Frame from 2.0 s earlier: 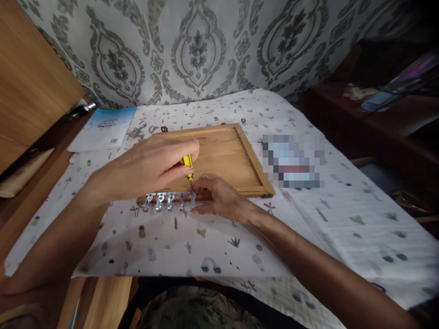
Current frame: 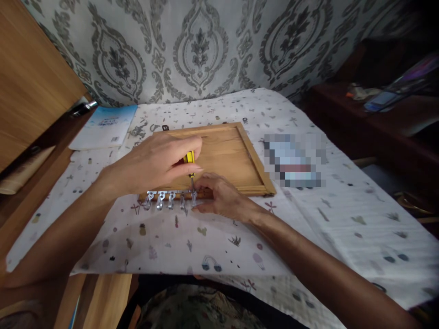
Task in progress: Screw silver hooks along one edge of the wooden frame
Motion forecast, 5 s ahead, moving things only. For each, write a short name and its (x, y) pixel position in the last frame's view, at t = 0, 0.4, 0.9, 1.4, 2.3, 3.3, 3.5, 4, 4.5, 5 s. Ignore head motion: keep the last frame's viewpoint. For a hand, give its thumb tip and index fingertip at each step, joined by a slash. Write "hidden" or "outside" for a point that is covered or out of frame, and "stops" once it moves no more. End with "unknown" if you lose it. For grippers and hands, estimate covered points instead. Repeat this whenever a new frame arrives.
yellow and black screwdriver: (191, 168) (192, 168) (191, 169) (193, 172) (195, 174) (198, 167) (198, 167) (191, 160) (131, 137) (120, 173)
left hand: (196, 164)/(188, 164) (197, 166)/(190, 166) (198, 169)/(192, 168) (199, 169)/(197, 168) (196, 166)/(199, 168) (202, 169)/(205, 160) (204, 171)/(209, 158) (202, 162)/(203, 157) (159, 128)/(156, 128) (139, 165)/(137, 166)

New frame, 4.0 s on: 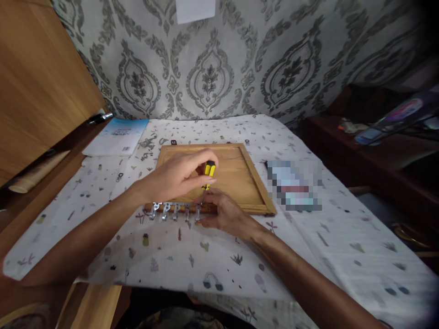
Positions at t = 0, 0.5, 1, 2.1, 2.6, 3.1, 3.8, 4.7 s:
yellow and black screwdriver: (208, 178) (169, 158) (134, 182) (147, 187) stops
left hand: (212, 179)/(213, 174) (176, 146)/(173, 145) (147, 175)/(145, 175) (150, 150)/(148, 153) (175, 178)/(171, 181) (190, 187)/(186, 189) (196, 203)/(197, 209) (185, 229)/(193, 228)

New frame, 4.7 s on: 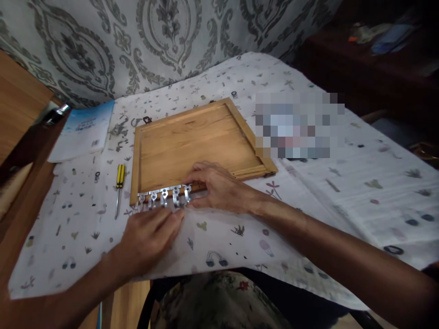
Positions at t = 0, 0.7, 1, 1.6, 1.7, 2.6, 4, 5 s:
left hand: (173, 218)/(184, 213) (172, 225)/(180, 213) (177, 219)/(182, 211) (180, 219)/(181, 215) (179, 219)/(181, 215) (184, 185)/(182, 190) (192, 190)/(177, 186) (185, 182)/(172, 182)

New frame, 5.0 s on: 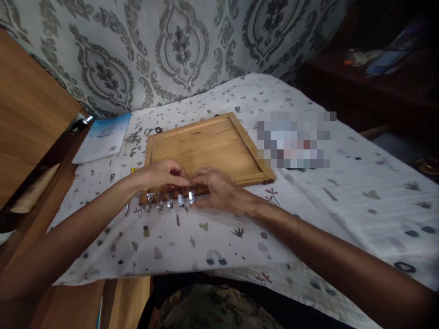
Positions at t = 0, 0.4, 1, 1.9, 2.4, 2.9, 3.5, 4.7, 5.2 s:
yellow and black screwdriver: (132, 174) (132, 174) (132, 159) (173, 168) (175, 169) stops
left hand: (191, 185)/(179, 185) (133, 172)/(126, 177) (138, 152)/(126, 153) (173, 161)/(165, 155) (177, 167)/(169, 159) (180, 171)/(181, 151) (181, 167)/(182, 154) (177, 166)/(178, 145) (180, 163)/(182, 149)

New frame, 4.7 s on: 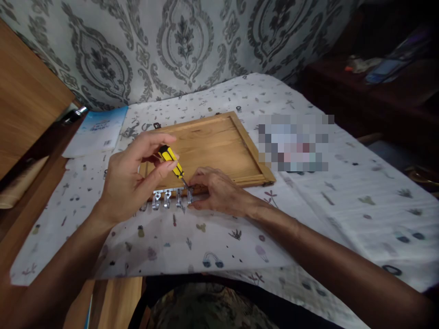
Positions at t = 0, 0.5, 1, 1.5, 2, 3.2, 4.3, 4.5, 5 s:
left hand: (176, 164)/(179, 142) (180, 162)/(183, 146) (181, 158)/(186, 142) (179, 159)/(187, 139) (180, 161)/(186, 149) (177, 160)/(185, 144) (188, 165)/(190, 152) (184, 163)/(193, 147) (184, 166)/(190, 145)

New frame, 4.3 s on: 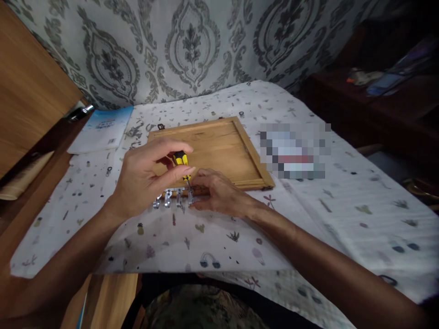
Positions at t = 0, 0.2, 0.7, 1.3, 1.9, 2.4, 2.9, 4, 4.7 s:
left hand: (191, 165)/(194, 153) (188, 163)/(197, 148) (188, 166)/(194, 147) (188, 166)/(190, 156) (186, 166)/(186, 154) (179, 168)/(187, 152) (177, 167)/(187, 146) (175, 164)/(183, 141) (183, 163)/(191, 148)

